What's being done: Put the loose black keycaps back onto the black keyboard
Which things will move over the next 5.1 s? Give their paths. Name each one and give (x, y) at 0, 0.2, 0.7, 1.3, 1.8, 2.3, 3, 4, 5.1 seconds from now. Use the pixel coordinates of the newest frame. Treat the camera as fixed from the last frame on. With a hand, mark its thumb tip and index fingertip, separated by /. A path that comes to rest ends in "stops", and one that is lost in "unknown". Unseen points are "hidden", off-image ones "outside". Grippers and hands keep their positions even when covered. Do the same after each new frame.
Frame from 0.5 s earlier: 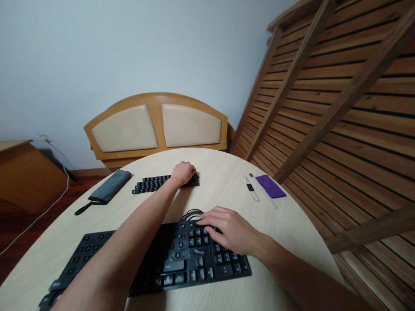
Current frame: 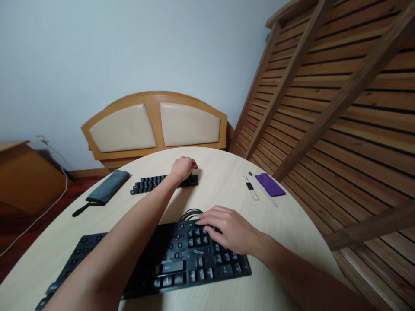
black keyboard: (158, 257) (158, 257) (158, 257) (158, 257) (158, 257) (158, 257) (158, 257) (158, 257) (203, 225)
black keycap: (196, 168) (197, 175) (185, 221) (187, 224) (186, 223) (187, 224) (188, 225) (188, 228) hidden
left hand: (195, 165)/(196, 167) (196, 173)/(196, 175) (186, 219)/(192, 219) (188, 221)/(193, 222) (188, 221)/(194, 219) (189, 220)/(194, 221) (190, 223)/(194, 221) (191, 223)/(197, 219) (161, 226)/(161, 209)
right hand: (206, 229)/(197, 227) (206, 228)/(196, 227) (206, 227)/(197, 226) (206, 226)/(197, 227) (206, 227)/(197, 226) (207, 227)/(196, 226) (207, 227)/(196, 226) (197, 246)/(188, 234) (213, 211)/(217, 216)

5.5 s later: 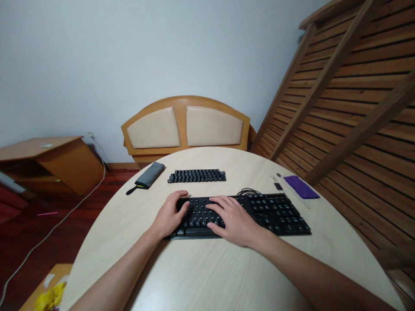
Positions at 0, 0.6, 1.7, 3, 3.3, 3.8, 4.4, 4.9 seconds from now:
black keycap: (170, 181) (170, 181) (170, 212) (171, 216) stops
left hand: (187, 202)/(188, 194) (167, 188)/(167, 176) (171, 213)/(170, 215) (170, 218)/(170, 218) (172, 219)/(170, 220) (173, 218)/(171, 221) (173, 219)/(171, 222) (175, 197)/(174, 202)

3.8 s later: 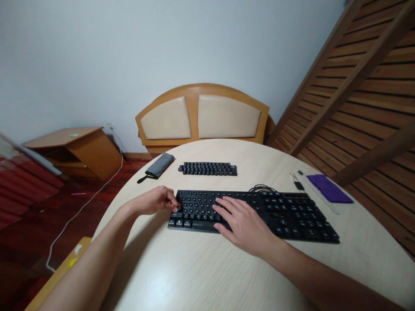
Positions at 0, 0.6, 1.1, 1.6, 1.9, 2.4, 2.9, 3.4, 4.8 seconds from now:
black keycap: (184, 172) (184, 172) (184, 172) (184, 172) (183, 174) (185, 195) (183, 205) (184, 207) (185, 208)
left hand: (180, 210)/(178, 212) (179, 211)/(178, 213) (183, 189)/(182, 194) (181, 176)/(184, 171) (183, 177)/(184, 173) (184, 195)/(188, 193) (184, 205)/(187, 205) (184, 208)/(188, 208) (185, 208)/(188, 211)

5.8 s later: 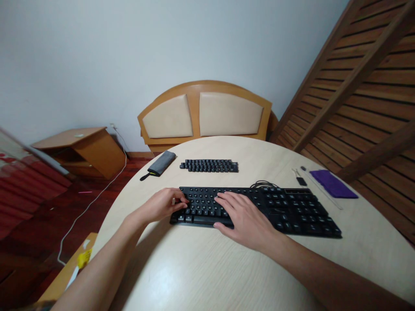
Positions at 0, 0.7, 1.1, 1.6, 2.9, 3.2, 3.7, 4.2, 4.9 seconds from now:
black keycap: (190, 169) (190, 169) (190, 169) (187, 172) (192, 204) stops
left hand: (186, 205)/(187, 206) (189, 186)/(190, 188) (188, 172)/(190, 169) (186, 175)/(186, 174) (192, 207)/(196, 205) (192, 207)/(197, 207) (192, 206)/(193, 206) stops

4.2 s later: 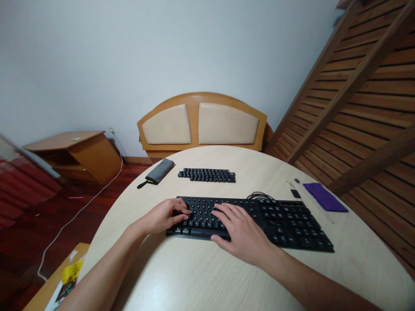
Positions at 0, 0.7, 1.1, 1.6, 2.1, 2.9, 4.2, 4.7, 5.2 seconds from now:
black keycap: (192, 179) (192, 179) (192, 179) (192, 179) (192, 179) (185, 182) (196, 215) stops
left hand: (189, 216)/(192, 217) (189, 214)/(190, 217) (188, 215)/(189, 217) (189, 215)/(189, 219) (188, 188)/(187, 188) (184, 183)/(185, 183) (195, 217)/(198, 217) (193, 217)/(199, 218) (195, 217)/(197, 214)

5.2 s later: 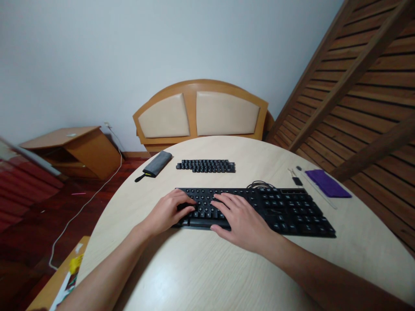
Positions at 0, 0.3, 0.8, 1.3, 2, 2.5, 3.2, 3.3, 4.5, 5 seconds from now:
black keycap: (195, 170) (195, 170) (195, 170) (195, 170) (195, 170) (193, 172) (199, 205) stops
right hand: (214, 225)/(211, 203) (214, 226)/(211, 204) (214, 225)/(211, 204) (214, 225)/(211, 203) (199, 174)/(200, 171) (193, 171)/(193, 169) (200, 205)/(198, 207) stops

